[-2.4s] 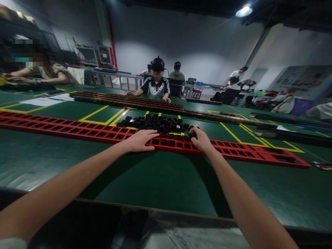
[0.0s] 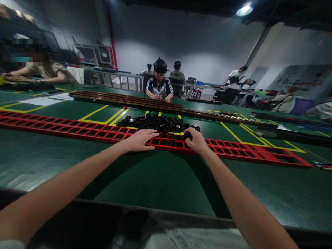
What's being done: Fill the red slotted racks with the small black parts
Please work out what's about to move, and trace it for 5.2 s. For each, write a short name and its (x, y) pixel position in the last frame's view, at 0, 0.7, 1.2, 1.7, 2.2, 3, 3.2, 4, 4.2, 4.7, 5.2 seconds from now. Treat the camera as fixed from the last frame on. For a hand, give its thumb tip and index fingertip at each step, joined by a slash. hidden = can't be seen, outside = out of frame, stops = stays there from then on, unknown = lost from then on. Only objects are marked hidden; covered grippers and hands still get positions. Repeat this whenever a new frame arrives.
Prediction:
small black plastic part: (188, 136) (184, 136) (185, 137) (184, 137) (183, 138) (182, 139) stops
right hand: (188, 138)/(183, 134) (182, 138)/(178, 132) (183, 138)/(180, 135) (182, 138)/(179, 136) (180, 139)/(178, 137) (176, 142)/(177, 138) (175, 144)/(176, 139) (174, 146)/(175, 140) stops

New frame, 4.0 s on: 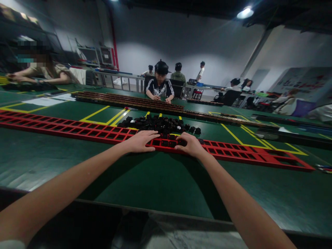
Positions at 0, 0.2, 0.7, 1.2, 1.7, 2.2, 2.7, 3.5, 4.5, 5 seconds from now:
long red slotted rack: (161, 147) (161, 147) (161, 147) (161, 147) (161, 147) (161, 147) (161, 147) (161, 147) (160, 146) (150, 144)
left hand: (154, 149)/(160, 136) (154, 149)/(160, 135) (154, 149)/(160, 136) (154, 149)/(160, 135) (154, 149)/(160, 135) (154, 149)/(159, 136) (154, 149)/(159, 135) (154, 149)/(160, 135) (149, 143)/(143, 146) (142, 135)/(142, 136)
right hand: (175, 147)/(176, 141) (174, 147)/(175, 141) (174, 148)/(175, 142) (174, 148)/(174, 142) (174, 148)/(173, 143) (174, 148)/(173, 143) (174, 148)/(173, 143) (174, 147)/(174, 143) (206, 133)/(211, 137) (205, 136)/(210, 138)

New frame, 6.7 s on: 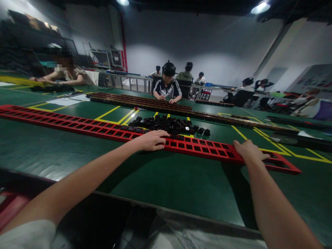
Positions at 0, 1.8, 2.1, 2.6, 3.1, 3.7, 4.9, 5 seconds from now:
small black plastic part: (207, 133) (207, 133) (207, 133) (207, 133) (208, 133) (209, 136) (215, 137) (214, 136)
left hand: (164, 147)/(163, 147) (166, 150)/(164, 147) (161, 144)/(165, 137) (160, 145)/(163, 134) stops

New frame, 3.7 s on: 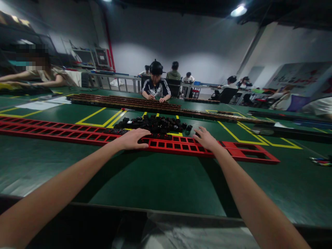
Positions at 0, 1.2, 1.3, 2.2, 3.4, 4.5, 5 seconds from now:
small black plastic part: (197, 132) (202, 133) (202, 132) (204, 131) (186, 133) (165, 138) (159, 142)
right hand: (194, 134)/(194, 132) (199, 133)/(198, 130) (198, 134)/(197, 130) (199, 132)/(199, 129) (184, 135)/(181, 127) (162, 142)/(161, 134) (157, 146)/(155, 138)

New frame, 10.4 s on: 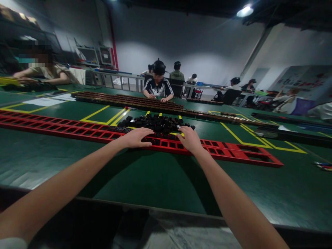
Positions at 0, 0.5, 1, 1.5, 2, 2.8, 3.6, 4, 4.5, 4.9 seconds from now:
small black plastic part: hidden hidden (186, 130) (186, 132) (188, 132) (166, 136) (168, 138) (167, 140) stops
right hand: (178, 134)/(177, 131) (183, 135)/(183, 132) (182, 134)/(182, 132) (184, 134)/(183, 132) (186, 135)/(186, 132) (168, 139)/(161, 130) (166, 143)/(162, 133) (164, 144)/(161, 136) stops

